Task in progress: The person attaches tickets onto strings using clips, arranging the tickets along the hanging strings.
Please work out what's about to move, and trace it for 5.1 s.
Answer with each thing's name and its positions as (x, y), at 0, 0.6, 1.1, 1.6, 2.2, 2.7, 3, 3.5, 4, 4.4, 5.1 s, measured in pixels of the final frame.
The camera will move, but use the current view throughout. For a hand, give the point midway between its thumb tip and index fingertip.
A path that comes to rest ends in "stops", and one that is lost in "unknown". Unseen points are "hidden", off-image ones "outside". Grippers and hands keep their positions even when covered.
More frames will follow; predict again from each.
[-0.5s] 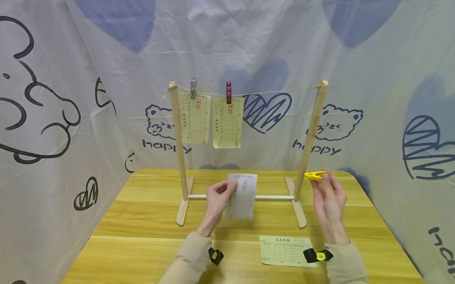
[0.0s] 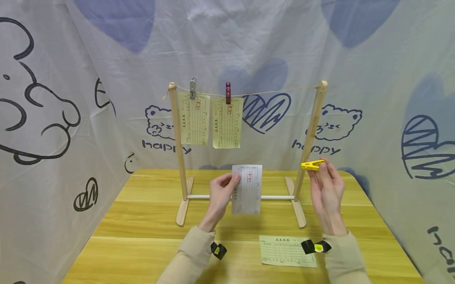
white paper ticket: (247, 189) (251, 180) (255, 171) (256, 162) (257, 153) (260, 146) (260, 141) (261, 136) (261, 132) (261, 131) (262, 128)
yellow clip: (313, 165) (308, 150) (304, 139) (300, 126) (295, 112) (291, 103) (288, 97) (283, 88) (278, 85) (276, 84) (271, 84)
left hand: (238, 173) (242, 162) (245, 154) (245, 146) (246, 137) (247, 130) (247, 126) (247, 121) (248, 117) (248, 115) (248, 112)
right hand: (314, 160) (310, 145) (306, 132) (301, 121) (296, 106) (291, 97) (288, 90) (281, 83) (275, 79) (272, 77) (266, 76)

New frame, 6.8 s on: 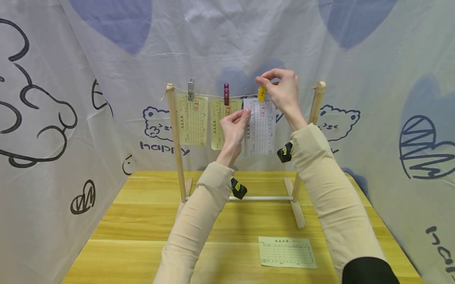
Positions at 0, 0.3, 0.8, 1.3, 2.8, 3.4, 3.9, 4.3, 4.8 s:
left hand: (247, 111) (247, 110) (247, 111) (247, 110) (246, 111) (245, 111) (244, 110) (243, 115) (246, 139)
right hand: (256, 82) (255, 84) (254, 86) (253, 86) (254, 87) (255, 88) (255, 88) (262, 87) (291, 120)

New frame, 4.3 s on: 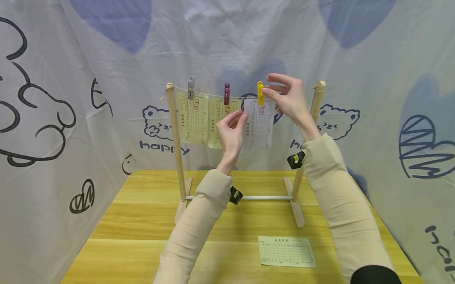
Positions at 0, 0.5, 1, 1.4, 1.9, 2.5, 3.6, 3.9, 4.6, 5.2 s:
pale yellow paper ticket: (286, 251) (286, 251) (286, 251) (286, 251) (286, 251) (284, 249) (250, 236) (248, 234) (242, 232) (241, 234)
left hand: (243, 114) (246, 138) (254, 172) (262, 195) (280, 223) (277, 234) (259, 224) (256, 224) (250, 221) (247, 219)
right hand: (262, 86) (292, 119) (308, 170) (316, 193) (322, 204) (320, 208) stops

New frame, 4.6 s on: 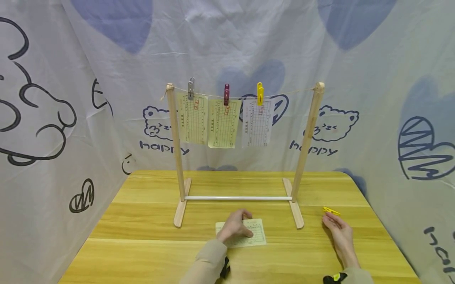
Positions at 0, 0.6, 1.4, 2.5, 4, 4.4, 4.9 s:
yellow clip: (331, 211) (331, 211) (331, 213) (327, 212) (323, 214) (322, 213) (321, 209)

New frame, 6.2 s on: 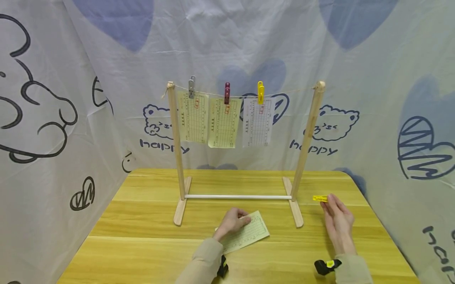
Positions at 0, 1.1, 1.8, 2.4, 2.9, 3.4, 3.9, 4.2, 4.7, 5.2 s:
pale yellow paper ticket: (242, 232) (253, 221) (262, 210) (268, 202) (271, 194) (275, 185) (277, 174) (278, 169) (281, 160) (283, 152)
yellow clip: (321, 199) (321, 188) (318, 179) (315, 164) (313, 152) (313, 142) (312, 133) (312, 128) (312, 119) (313, 109)
left hand: (248, 215) (251, 200) (256, 191) (259, 183) (260, 177) (263, 169) (264, 160) (265, 156) (266, 148) (269, 141)
right hand: (323, 192) (323, 182) (320, 173) (316, 158) (315, 146) (315, 137) (313, 128) (311, 123) (311, 114) (310, 105)

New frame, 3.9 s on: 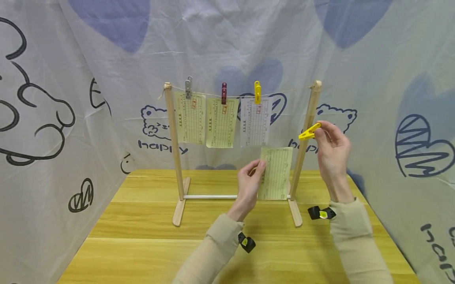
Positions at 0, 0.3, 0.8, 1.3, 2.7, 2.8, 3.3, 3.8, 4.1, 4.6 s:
pale yellow paper ticket: (275, 174) (276, 168) (279, 160) (281, 152) (288, 133) (288, 131) (289, 128) stops
yellow clip: (309, 132) (309, 127) (309, 118) (309, 108) (307, 89) (306, 88) (302, 84) (298, 83) (298, 83) (296, 87)
left hand: (262, 160) (263, 156) (264, 147) (266, 141) (270, 122) (271, 121) (272, 118) (272, 115) stops
right hand: (310, 127) (308, 122) (307, 113) (307, 104) (303, 85) (302, 84) (297, 78) (293, 74) (292, 74) (291, 77)

